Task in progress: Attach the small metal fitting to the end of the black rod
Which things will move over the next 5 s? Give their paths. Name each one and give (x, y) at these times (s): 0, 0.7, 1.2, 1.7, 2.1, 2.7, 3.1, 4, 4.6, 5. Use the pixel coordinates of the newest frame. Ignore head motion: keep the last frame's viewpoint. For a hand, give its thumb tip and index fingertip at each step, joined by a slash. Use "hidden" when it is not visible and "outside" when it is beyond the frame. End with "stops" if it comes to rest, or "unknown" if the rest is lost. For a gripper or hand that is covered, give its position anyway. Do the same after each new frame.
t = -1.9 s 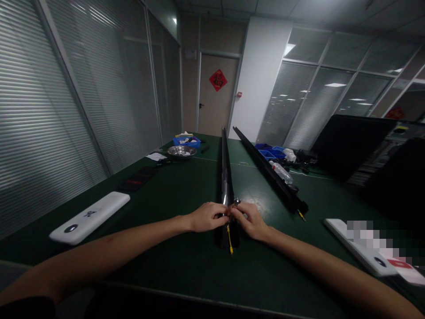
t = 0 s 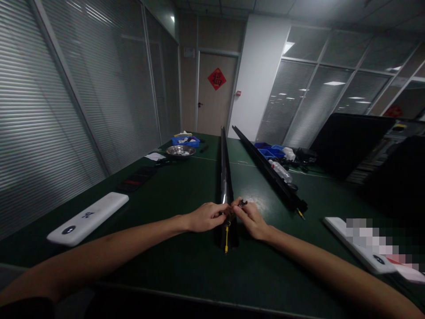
right hand: (235, 207)/(233, 215) (238, 206)/(232, 216) (236, 206)/(232, 201) (238, 205)/(232, 207) (241, 205)/(230, 202) (240, 205)/(233, 199) (243, 204)/(238, 198) (242, 204)/(236, 199) stops

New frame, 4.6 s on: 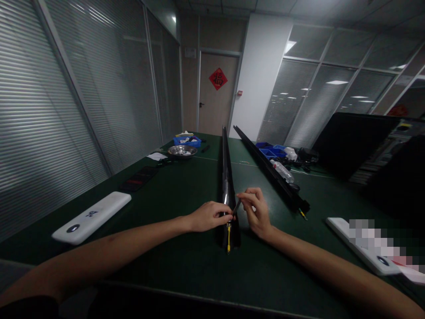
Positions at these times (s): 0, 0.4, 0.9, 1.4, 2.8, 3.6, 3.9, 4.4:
right hand: (244, 200)/(238, 197) (244, 200)/(238, 197) (238, 206)/(236, 195) (236, 204)/(235, 213) (237, 206)/(238, 217) stops

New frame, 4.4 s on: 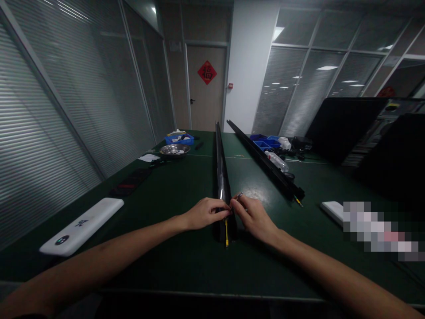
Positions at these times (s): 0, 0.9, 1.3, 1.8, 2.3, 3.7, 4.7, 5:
left hand: (229, 214)/(231, 215) (230, 214)/(230, 219) (228, 213)/(227, 219) (230, 216)/(229, 218) (229, 211)/(228, 219) (226, 211)/(230, 214) (221, 211)/(228, 216) (221, 212)/(226, 218)

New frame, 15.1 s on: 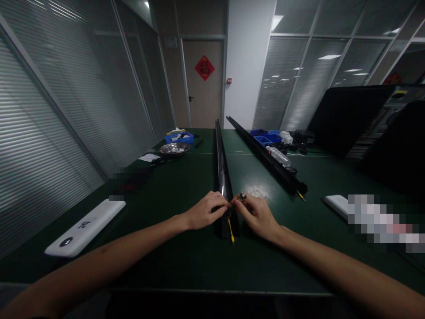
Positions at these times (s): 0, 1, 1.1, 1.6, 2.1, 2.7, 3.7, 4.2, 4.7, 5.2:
right hand: (236, 203)/(232, 207) (238, 198)/(234, 195) (238, 198)/(235, 196) (236, 200)/(234, 201) (236, 200)/(233, 201) (237, 199)/(234, 203) (236, 200)/(232, 201) (237, 199)/(233, 202) (236, 200)/(232, 201) (236, 200)/(234, 205)

